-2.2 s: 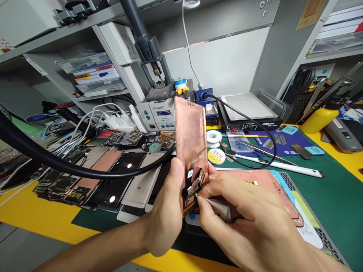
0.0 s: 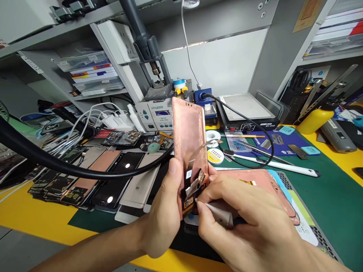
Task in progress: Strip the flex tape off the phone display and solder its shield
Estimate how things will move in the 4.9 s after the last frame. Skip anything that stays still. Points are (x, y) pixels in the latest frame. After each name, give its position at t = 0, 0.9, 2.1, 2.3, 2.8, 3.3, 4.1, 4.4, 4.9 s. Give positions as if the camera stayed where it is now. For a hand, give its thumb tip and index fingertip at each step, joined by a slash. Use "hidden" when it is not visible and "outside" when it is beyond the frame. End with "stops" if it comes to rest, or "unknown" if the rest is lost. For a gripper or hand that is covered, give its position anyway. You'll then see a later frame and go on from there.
left hand: (169, 158)/(214, 165) (177, 155)/(225, 162) (177, 155)/(225, 162) (172, 158)/(218, 166) (173, 158)/(219, 166) (174, 157)/(222, 166) (174, 155)/(220, 168) (173, 156)/(218, 163) (175, 155)/(221, 163)

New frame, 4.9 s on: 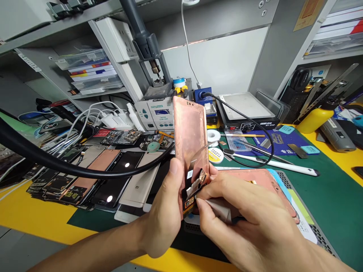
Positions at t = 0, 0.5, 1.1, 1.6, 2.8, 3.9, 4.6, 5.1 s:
copper-backed phone display with black flex cable: (191, 154) (191, 154) (190, 154) (191, 154) (191, 154) (189, 153) (179, 154) (187, 150)
small white cleaning cloth: (220, 209) (221, 205) (220, 210) (220, 208) (220, 210) (222, 212) (227, 208) (222, 209)
left hand: (175, 155)/(222, 162) (176, 156)/(220, 163) (173, 155)/(218, 162) (174, 153)/(222, 157) (172, 158)/(219, 165) (171, 158)/(217, 163) (161, 143)/(206, 146) (171, 157)/(217, 158)
right hand: (208, 201)/(199, 214) (211, 196)/(206, 213) (208, 200)/(204, 214) (207, 198)/(200, 210) (208, 201)/(203, 215) (211, 201)/(202, 215) (211, 200)/(205, 203) (209, 200)/(202, 212)

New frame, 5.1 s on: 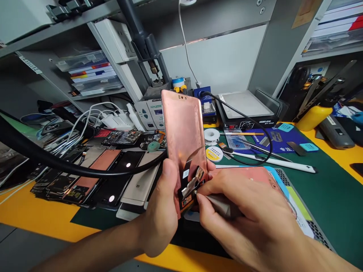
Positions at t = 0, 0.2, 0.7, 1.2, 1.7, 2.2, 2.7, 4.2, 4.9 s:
copper-backed phone display with black flex cable: (185, 149) (185, 150) (180, 153) (180, 154) (176, 155) (176, 140) (189, 127) (173, 137) (174, 137)
small white cleaning cloth: (220, 206) (222, 202) (235, 191) (251, 163) (298, 131) (285, 138) (270, 136) (262, 137) (267, 133)
left hand: (169, 156)/(215, 157) (166, 158)/(210, 158) (159, 144)/(197, 147) (157, 142)/(206, 150) (155, 143)/(199, 150) (163, 135)/(187, 121) (175, 120)/(201, 108) (159, 127)/(187, 118) (158, 130)/(187, 121)
right hand: (207, 197)/(201, 208) (208, 192)/(200, 203) (214, 179)/(210, 186) (240, 140)/(238, 142) (296, 112)/(290, 121) (278, 128)/(283, 130) (269, 128)/(271, 128) (262, 137)/(267, 140) (278, 112)/(277, 118)

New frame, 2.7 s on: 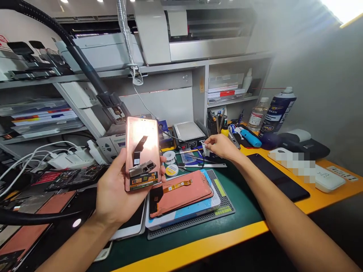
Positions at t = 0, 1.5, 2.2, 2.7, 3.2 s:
copper-backed phone display with black flex cable: (142, 153) (130, 162) (132, 162) (134, 163) (135, 164)
small white cleaning cloth: (205, 150) (200, 151) (202, 148) (198, 153) (198, 153)
left hand: (131, 151)/(150, 140) (119, 157)/(138, 149) (119, 159)/(140, 150) (121, 160)/(143, 151) (123, 160)/(144, 152)
right hand: (202, 145)/(205, 145) (199, 151)/(203, 153) (202, 135)/(204, 138) (202, 136)/(208, 141) (198, 148)/(203, 151)

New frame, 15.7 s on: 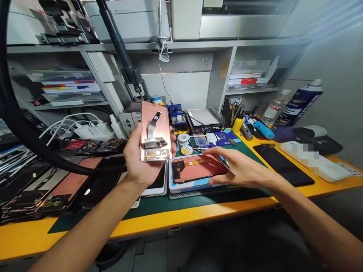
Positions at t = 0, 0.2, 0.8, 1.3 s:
copper-backed phone display with black flex cable: (155, 132) (157, 132) (154, 138) (152, 148)
metal tweezers: (223, 160) (220, 159) (223, 159) (226, 152)
left hand: (142, 123)/(168, 124) (146, 123)/(171, 124) (147, 128)/(167, 128) (151, 137)/(165, 146)
right hand: (209, 181)/(203, 155) (210, 181)/(202, 154) (214, 177)/(205, 156) (215, 166)/(210, 147)

